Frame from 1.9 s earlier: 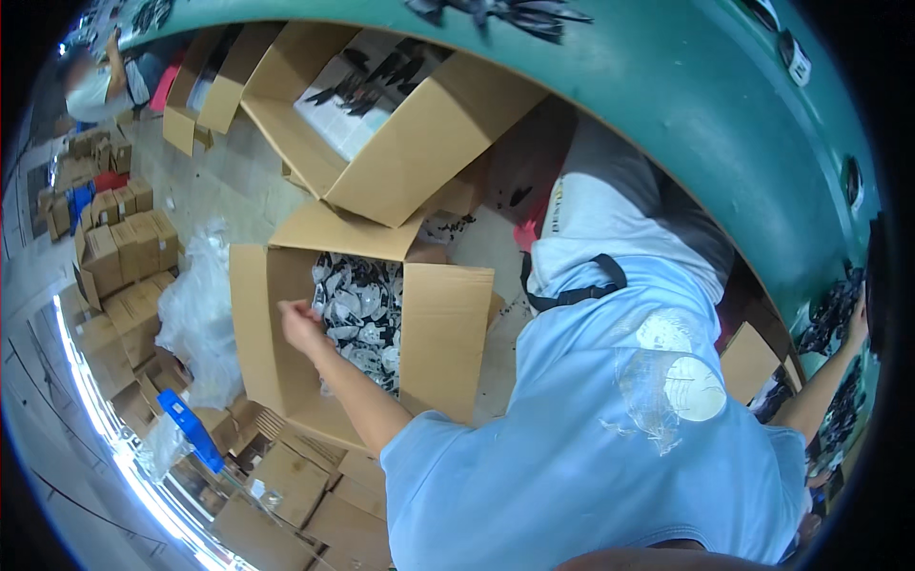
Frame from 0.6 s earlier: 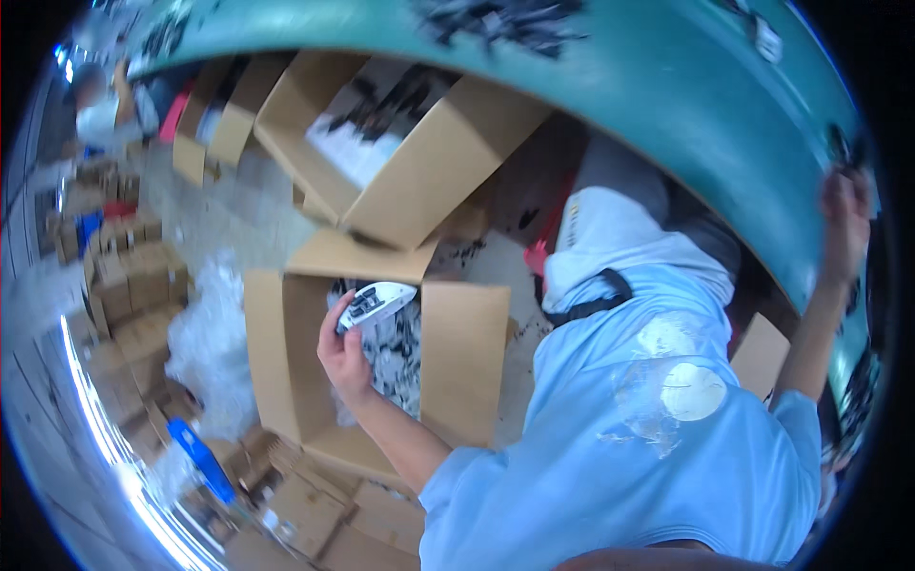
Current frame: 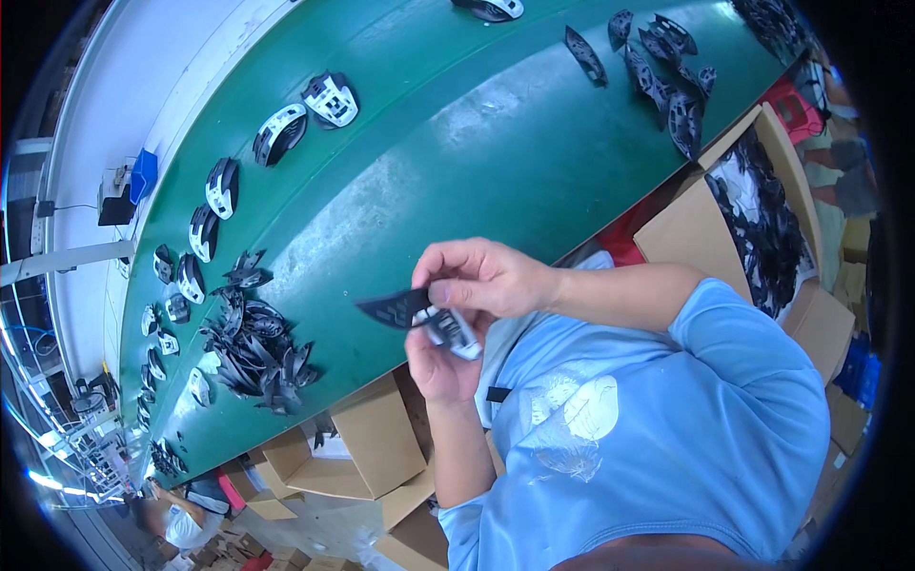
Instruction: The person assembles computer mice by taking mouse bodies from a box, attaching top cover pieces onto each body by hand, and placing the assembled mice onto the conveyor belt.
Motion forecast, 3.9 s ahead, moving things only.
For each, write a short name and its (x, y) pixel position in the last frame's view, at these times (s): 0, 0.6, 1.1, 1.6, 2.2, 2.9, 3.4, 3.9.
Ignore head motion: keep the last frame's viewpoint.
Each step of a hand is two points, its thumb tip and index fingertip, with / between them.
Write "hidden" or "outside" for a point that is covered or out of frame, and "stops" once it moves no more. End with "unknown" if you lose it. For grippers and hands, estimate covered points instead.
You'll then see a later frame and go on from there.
white mouse body: (452, 331) (404, 313) (401, 311) (408, 310) (419, 272) (442, 244) (418, 242) (357, 402)
black mouse cover piece: (399, 307) (418, 272) (409, 285) (410, 282) (409, 247) (404, 233) (401, 223) (339, 387)
left hand: (404, 329)/(427, 285) (406, 334)/(374, 302) (415, 321)/(380, 297) (417, 319)/(386, 295) (398, 297)/(400, 252) (464, 255)/(418, 224) (431, 282)/(374, 235) (322, 425)/(331, 369)
right hand: (433, 289)/(413, 287) (439, 280)/(432, 277) (439, 300)/(422, 280) (444, 301)/(420, 280) (449, 303)/(408, 239) (469, 255)/(429, 215) (445, 278)/(417, 216) (270, 288)/(258, 267)

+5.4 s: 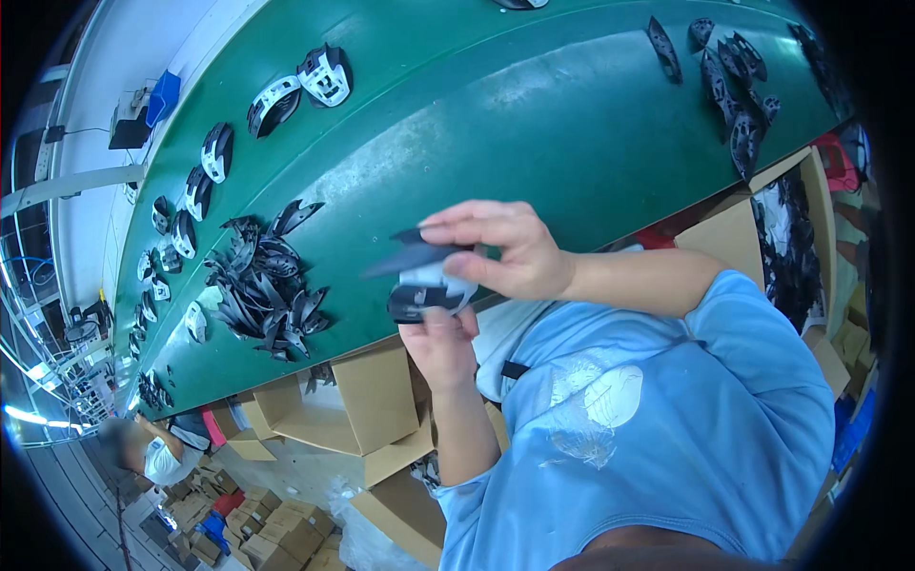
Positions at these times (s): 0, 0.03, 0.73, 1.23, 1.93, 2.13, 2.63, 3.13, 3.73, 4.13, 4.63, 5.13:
white mouse body: (432, 291) (431, 294) (432, 278) (432, 282) (440, 257) (444, 250) (462, 206) (473, 204) (460, 191) (365, 12) hidden hidden
black mouse cover piece: (415, 256) (417, 261) (451, 228) (452, 255) (466, 227) (467, 219) (476, 223) (495, 216) (485, 219) hidden hidden hidden
black mouse cover piece: (665, 49) (665, 49) (665, 49) (665, 49) (665, 49) (665, 49) (665, 49) (665, 49) (665, 49) (661, 47) outside outside
left hand: (382, 308)/(415, 258) (380, 312)/(411, 262) (381, 287)/(412, 246) (404, 277)/(410, 258) (426, 248)/(416, 222) (429, 236)/(424, 215) (440, 228)/(446, 198) (470, 251)/(440, 202) (467, 250)/(402, 172) (413, 42)/(349, 22) (391, 497)/(403, 493) (506, 449)/(498, 457)
right hand: (451, 260)/(428, 232) (454, 270)/(431, 243) (479, 254)/(462, 216) (481, 281)/(464, 251) (474, 258)/(463, 229) (477, 245)/(462, 214) (523, 235)/(497, 213) (513, 223)/(457, 178) (560, 208)/(528, 129) (674, 59)/(681, 47) (645, 20)/(637, 10) outside

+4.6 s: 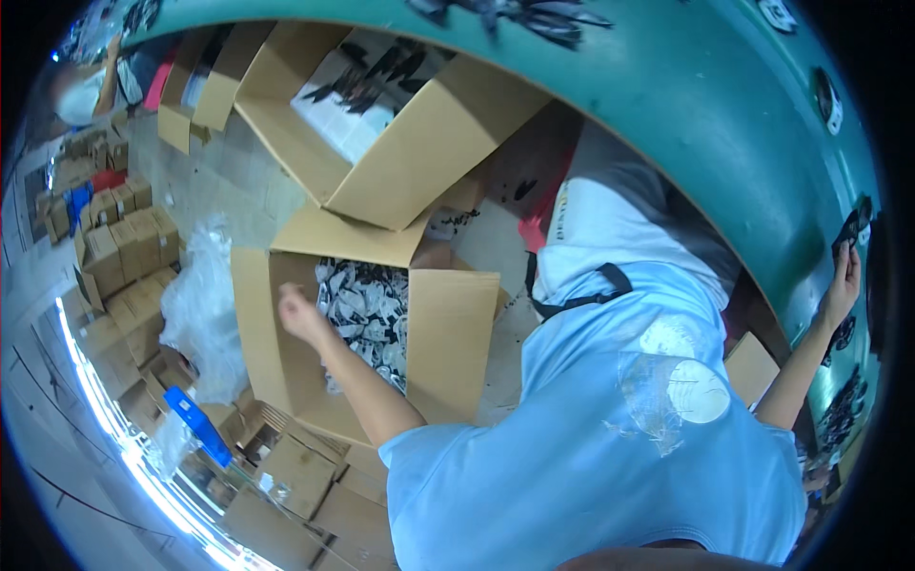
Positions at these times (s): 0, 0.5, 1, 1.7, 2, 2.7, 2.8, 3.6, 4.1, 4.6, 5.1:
white mouse body: hidden hidden (362, 307) (686, 208) (713, 187) (718, 164) (707, 162) (700, 130) (693, 150) (705, 142) (701, 146)
black mouse cover piece: (852, 228) hidden (779, 206) (720, 140) (806, 142) (760, 156) (762, 150) (747, 154) (767, 186) (766, 170) (764, 167)
left hand: (288, 284)/(301, 288) (410, 323)/(395, 323) (332, 301)/(329, 300) (701, 131)/(690, 139) (721, 172)/(712, 139) (709, 129)/(730, 125) (693, 118)/(717, 114) (693, 112)/(709, 128) (665, 101)/(711, 129) (703, 125)/(706, 104) (696, 122)/(702, 106)
right hand: (844, 247)/(845, 238) (869, 257)/(869, 244) (783, 211)/(782, 188) (768, 193)/(768, 179) (800, 174)/(805, 161) (749, 218)/(748, 198) (751, 209)/(752, 178) (735, 191)/(750, 172) (766, 198)/(774, 182) (755, 209)/(769, 180) (755, 207)/(767, 179)

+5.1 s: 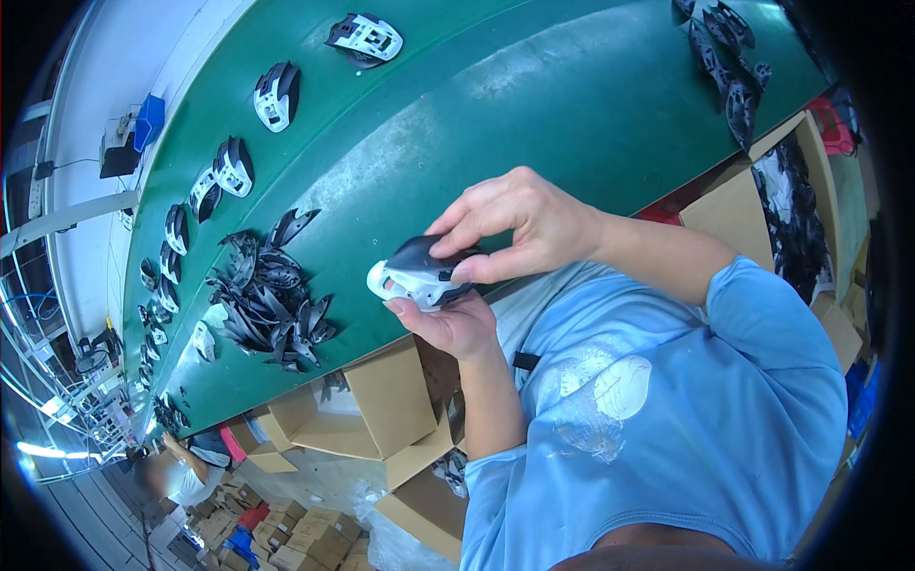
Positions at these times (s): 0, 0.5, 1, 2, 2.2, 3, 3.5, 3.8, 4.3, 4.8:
white mouse body: (417, 281) (423, 270) (439, 264) (455, 193) (461, 197) (342, 322) (383, 301) (391, 304) (400, 296) (393, 292)
black mouse cover piece: (426, 257) (432, 241) (436, 237) (431, 180) (421, 206) (386, 309) hidden hidden hidden hidden
black mouse cover piece: (295, 226) (295, 226) (295, 226) (295, 226) (295, 226) (305, 242) (408, 259) (409, 283) (410, 284) (410, 304)
left hand: (383, 305)/(393, 247) (395, 293)/(406, 239) (403, 293)/(419, 227) (474, 216)/(423, 183) (483, 221)/(438, 187) (322, 354)/(351, 285) (376, 321)/(345, 279) (391, 318)/(349, 285) (384, 307)/(357, 282) (380, 311)/(376, 260)
right hand: (467, 274)/(445, 246) (470, 268)/(453, 245) (485, 295)/(448, 235) (485, 211)/(445, 165) (495, 219)/(460, 171) (325, 236)/(309, 229) (445, 283)/(412, 239) (459, 298)/(414, 261) (454, 311)/(412, 267) (459, 316)/(412, 278)

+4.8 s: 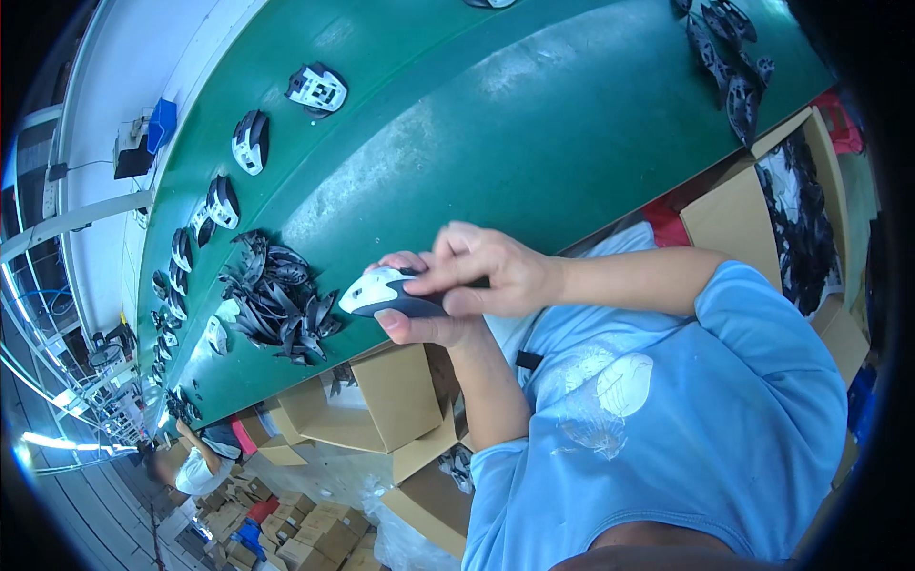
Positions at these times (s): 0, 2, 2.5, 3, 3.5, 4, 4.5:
white mouse body: (392, 293) hidden hidden hidden (333, 73) stops
white mouse body: hidden hidden hidden (452, 472) (399, 338) (435, 283) (412, 297)
black mouse cover piece: (405, 304) hidden hidden hidden (338, 87) stops
black mouse cover piece: hidden hidden hidden (516, 41) (424, 294) (427, 277) (419, 273)
left hand: (381, 310)/(379, 261) (475, 461)/(482, 464) (505, 409)/(485, 411) (449, 476)/(449, 467) (363, 364)/(380, 313) (384, 287)/(419, 250) (387, 322)/(395, 256)

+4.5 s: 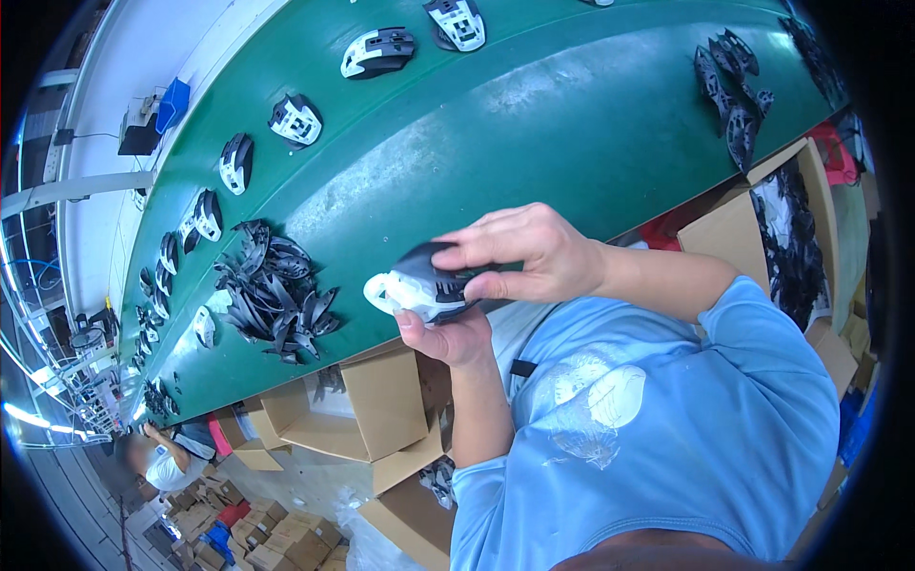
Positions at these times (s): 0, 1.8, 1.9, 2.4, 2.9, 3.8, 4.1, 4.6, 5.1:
white mouse body: (417, 293) (446, 248) (455, 220) (474, 200) (425, 233) (357, 311) (398, 282) (412, 287) (404, 270)
black mouse cover piece: (432, 264) (432, 216) (435, 194) (414, 209) (392, 224) hidden hidden hidden hidden
black mouse cover piece: hidden hidden hidden hidden hidden (366, 305) (419, 267) (428, 274) (421, 253)
left hand: (392, 315)/(402, 252) (414, 290)/(435, 229) (461, 260)/(441, 220) (491, 218)/(446, 183) (451, 259)/(372, 204) (341, 344)/(327, 297) (407, 283)/(367, 276) (400, 294)/(374, 283) (397, 254)/(368, 264)
right hand: (474, 290)/(446, 251) (482, 295)/(446, 206) (486, 250)/(456, 187) (504, 214)/(464, 167) (468, 245)/(427, 193) (396, 285)/(373, 283) (453, 282)/(432, 260) (461, 292)/(438, 264) (458, 280)/(441, 258)

